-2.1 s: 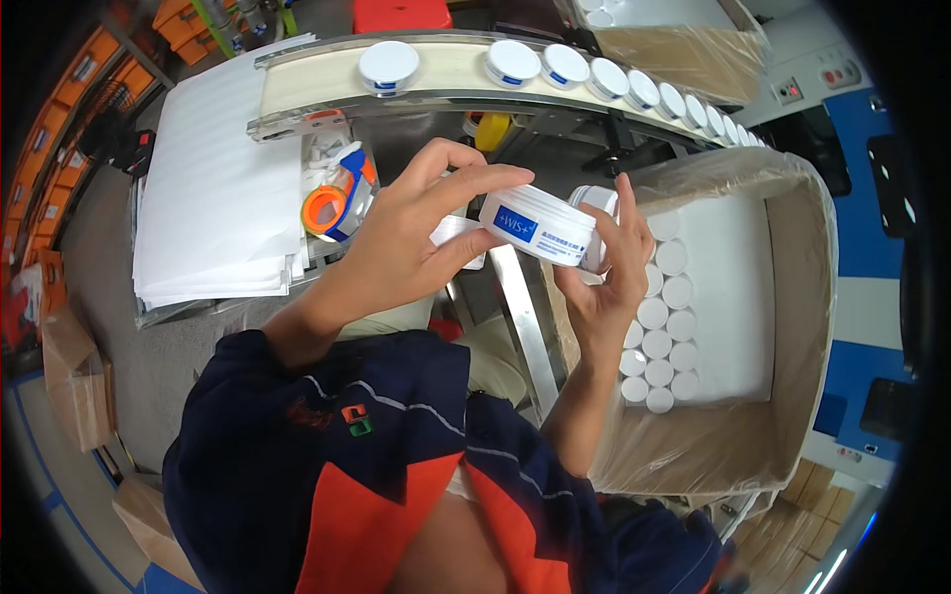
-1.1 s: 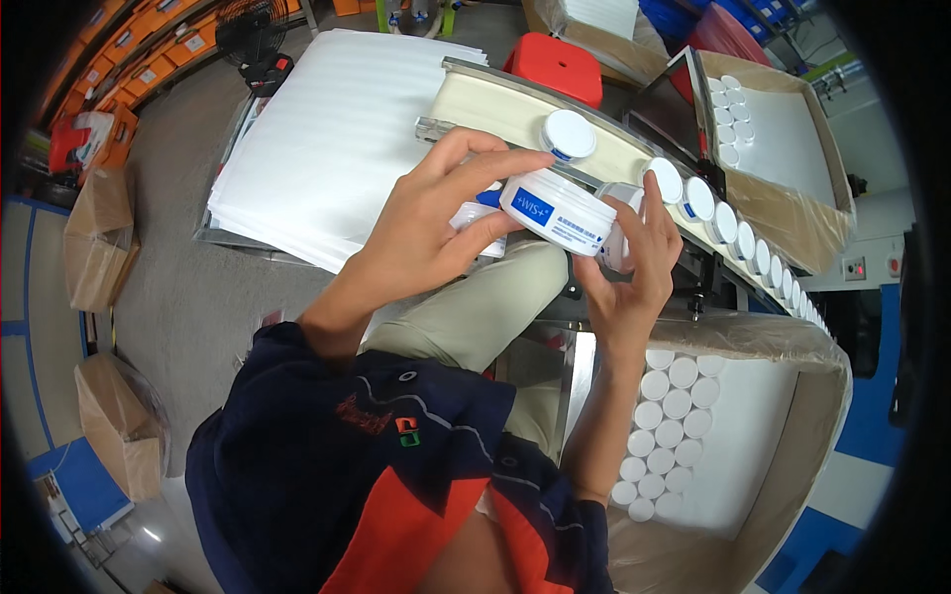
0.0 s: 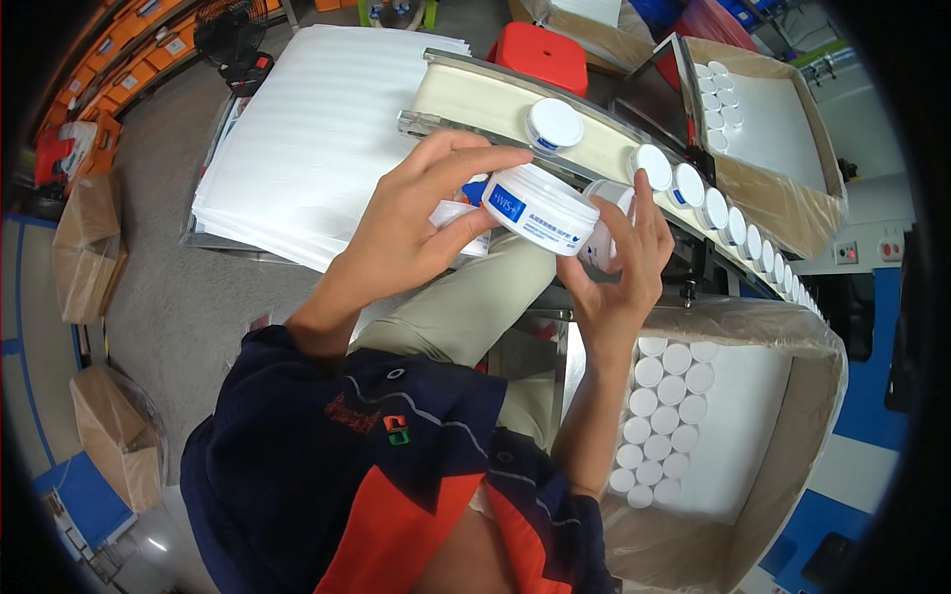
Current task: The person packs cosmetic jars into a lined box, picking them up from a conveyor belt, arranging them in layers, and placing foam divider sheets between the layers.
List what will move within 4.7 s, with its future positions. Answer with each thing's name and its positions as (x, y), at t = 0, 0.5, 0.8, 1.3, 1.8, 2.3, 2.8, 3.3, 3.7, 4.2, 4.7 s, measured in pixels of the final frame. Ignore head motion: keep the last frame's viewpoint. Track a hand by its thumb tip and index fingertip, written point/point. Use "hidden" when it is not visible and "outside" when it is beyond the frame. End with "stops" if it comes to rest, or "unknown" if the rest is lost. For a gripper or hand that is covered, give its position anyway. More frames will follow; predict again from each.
white jar with blue label: (541, 208) (545, 224) (547, 235) (553, 245) (555, 252) (611, 327) (713, 481) (723, 451) (710, 447) (727, 452) (724, 458)
white jar with blue label: (608, 221) (602, 232) (593, 234) (596, 239) (599, 290) (600, 326) (656, 378) (698, 422) (686, 417) (701, 509) (682, 500)
white jar with blue label: (461, 227) (468, 239) (471, 241) (476, 249) (475, 253) (539, 314) (618, 404) (659, 408) (645, 410) (649, 408) (655, 415)
left hand: (486, 218)/(524, 159) (502, 233)/(541, 179) (493, 252)/(540, 203) (500, 260)/(550, 215) (502, 267)/(549, 221) (538, 323)/(581, 286) (585, 387)/(617, 364) (662, 433)/(709, 410) (653, 435)/(701, 413) stops
right hand: (559, 255)/(593, 204) (550, 264)/(587, 211) (544, 268)/(578, 213) (535, 270)/(580, 219) unknown

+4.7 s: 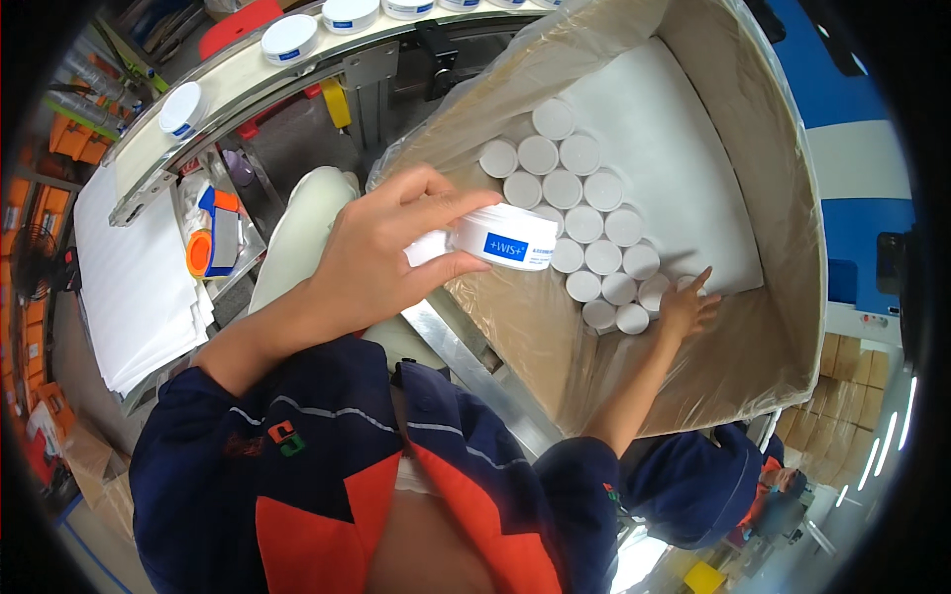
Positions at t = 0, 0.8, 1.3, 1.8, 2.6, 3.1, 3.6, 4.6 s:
white jar with blue label: (505, 236) (681, 258) stops
white jar with blue label: (428, 247) (404, 257) (463, 285) (667, 212) (661, 228) stops
white jar with blue label: (181, 110) (181, 110) (181, 110) (181, 110) (257, 99) (323, 185) (343, 181) (343, 178)
left hand: (468, 269)/(491, 201) (424, 261)/(413, 194) (468, 312)/(483, 236) (168, 113)/(122, 92) (230, 74)/(261, 55) (264, 167)/(320, 125) unknown
right hand: (682, 284)/(712, 277) (685, 260)/(700, 252) (480, 324)/(481, 255) (677, 216)/(680, 228) (387, 219)/(415, 160) (381, 227)/(394, 151) (386, 225)/(405, 150) unknown

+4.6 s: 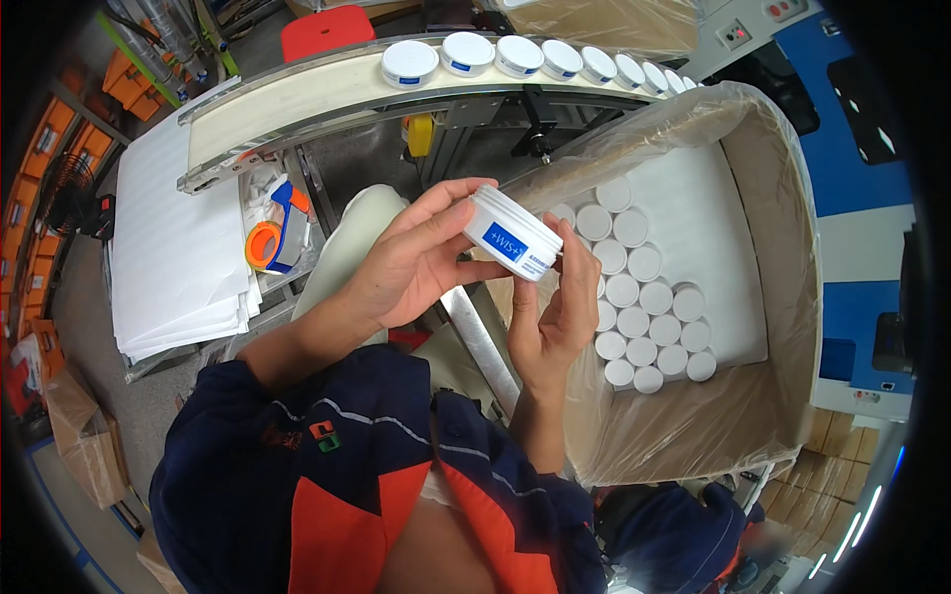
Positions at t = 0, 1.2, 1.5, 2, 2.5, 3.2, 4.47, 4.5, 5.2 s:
white jar with blue label: (513, 233) (686, 273) stops
white jar with blue label: (409, 62) (423, 58) hidden hidden hidden (658, 201) stops
white jar with blue label: (467, 53) (467, 53) (461, 45) (706, 269) (680, 237) stops
white jar with blue label: (519, 56) (519, 56) (519, 56) (519, 56) (519, 56) (533, 44) (581, 249) stops
left hand: (461, 198)/(495, 185) (462, 83)/(441, 33) (459, 64)/(431, 25) (675, 272)/(719, 246) (668, 226)/(706, 220) (544, 56)/(514, 20) (573, 303)/(550, 207) stops

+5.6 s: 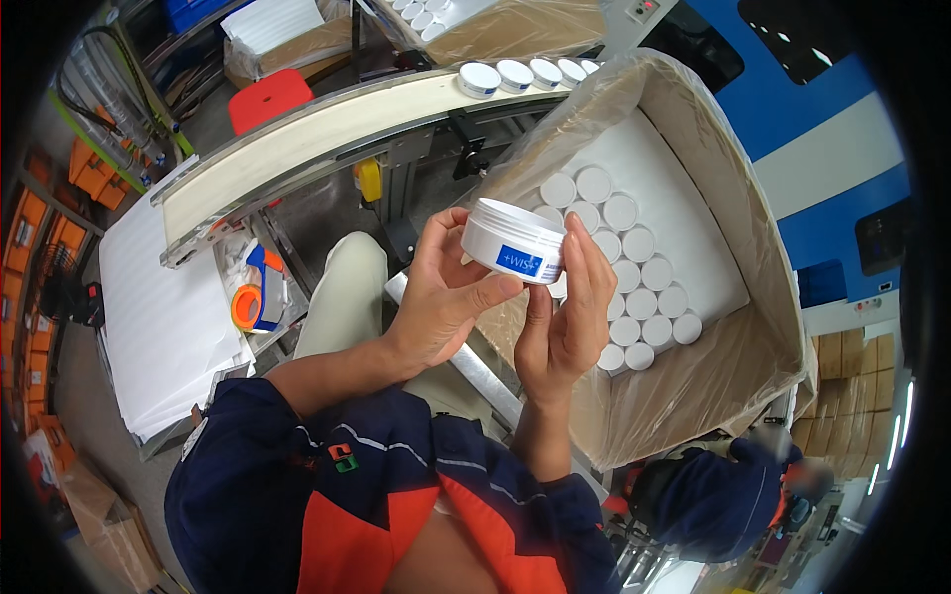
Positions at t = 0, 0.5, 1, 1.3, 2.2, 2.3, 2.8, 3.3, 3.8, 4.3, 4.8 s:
white jar with blue label: (514, 242) (636, 212) hidden hidden hidden hidden hidden hidden hidden hidden hidden
white jar with blue label: (478, 79) (478, 79) (478, 79) (478, 79) (451, 84) (410, 74) (679, 202) hidden hidden hidden hidden
white jar with blue label: (514, 74) (514, 74) (514, 74) (514, 74) (472, 69) (427, 50) (691, 223) hidden hidden hidden hidden
white jar with blue label: (545, 73) (545, 73) (545, 73) (545, 73) (545, 73) (545, 73) (545, 73) (545, 73) (545, 73) (512, 81) (501, 97)
white jar with blue label: (571, 71) (571, 71) (571, 71) (571, 71) (571, 71) (571, 71) (571, 71) (571, 71) (571, 71) (547, 75) (535, 80)
left hand: (514, 284)/(481, 216) (513, 307)/(506, 312) (496, 328)/(504, 326) (505, 342)/(505, 328) (511, 357)/(510, 337) (507, 353)/(503, 333) (500, 354)/(505, 334) (497, 355)/(501, 331) (504, 361)/(505, 338) (501, 352)/(502, 336) (506, 365)/(508, 344)
right hand: (538, 278)/(568, 232) (648, 224)/(652, 221) (655, 167)/(668, 160) (472, 61)/(493, 34) (445, 109)/(471, 78) (410, 108)/(433, 55) (660, 208)/(702, 221) (658, 173)/(695, 179) (509, 21)/(543, 26) (508, 37)/(539, 65) (508, 51)/(538, 60)

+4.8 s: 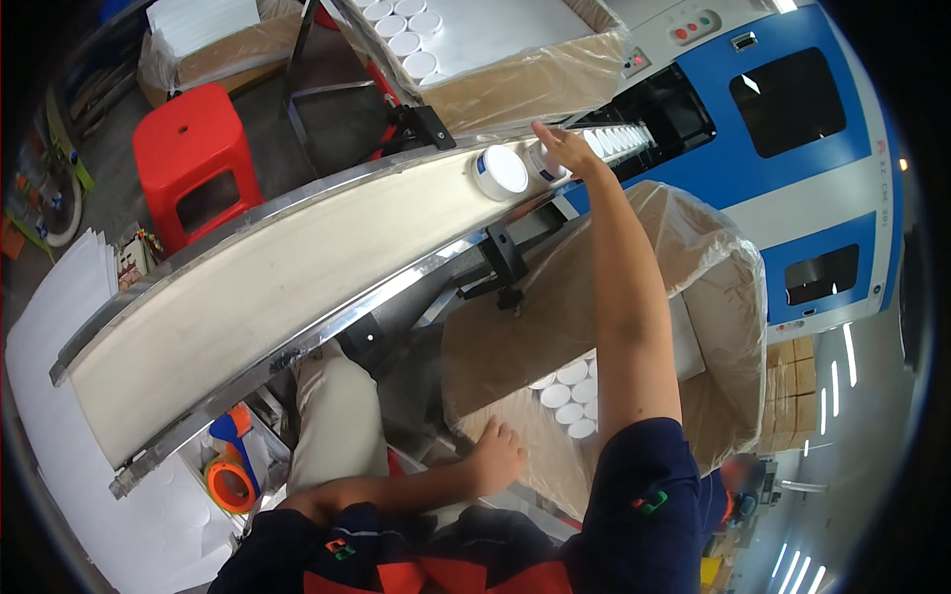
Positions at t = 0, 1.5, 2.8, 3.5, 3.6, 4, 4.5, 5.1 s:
white jar with blue label: (501, 172) (548, 402) (588, 473) (533, 451) (549, 453) (613, 469) (618, 478) (602, 464)
white jar with blue label: (547, 160) (611, 395) (660, 449) (635, 466) (643, 472) (645, 497) (643, 501) (605, 489)
left hand: (515, 473)/(512, 452) (552, 505)/(583, 477) (578, 538)/(632, 507) (557, 502)/(582, 483) (563, 507)/(588, 507) (612, 531)/(637, 505) (610, 527)/(635, 505) (581, 482)/(589, 423)
right hand: (529, 122)/(545, 129) (519, 486)/(598, 392) (574, 489)/(645, 462) (599, 501)/(671, 446) (601, 509)/(682, 448) (581, 520)/(679, 473) (575, 515)/(676, 477) (568, 491)/(610, 456)

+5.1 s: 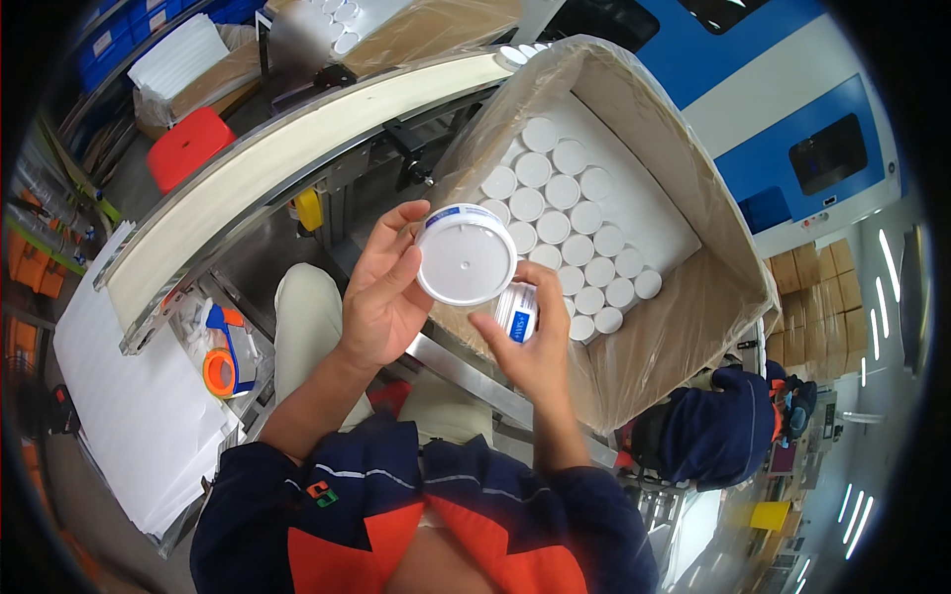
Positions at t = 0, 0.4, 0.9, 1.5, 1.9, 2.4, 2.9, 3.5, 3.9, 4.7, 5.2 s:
white jar with blue label: (465, 255) (515, 285) (648, 232) (623, 213) (623, 213) (623, 213) (623, 213) (623, 213) (623, 213) hidden hidden
white jar with blue label: (513, 312) (570, 323) (662, 255) (648, 218) (643, 235) (643, 235) (643, 235) (643, 235) (643, 235) hidden hidden
left hand: (418, 256)/(425, 205) (462, 293)/(477, 211) (469, 340)/(468, 321) (466, 335)/(462, 317) (470, 333)/(464, 314) (463, 306)/(470, 300) unknown
right hand: (473, 319)/(512, 275) (511, 333)/(549, 277) (650, 239)/(659, 236) (623, 208)/(657, 206) (606, 240)/(640, 233) (492, 335)/(510, 315) (496, 329)/(507, 314) (600, 263)/(614, 241) (654, 125)/(648, 105) (625, 166)/(626, 117) (634, 202)/(626, 152)

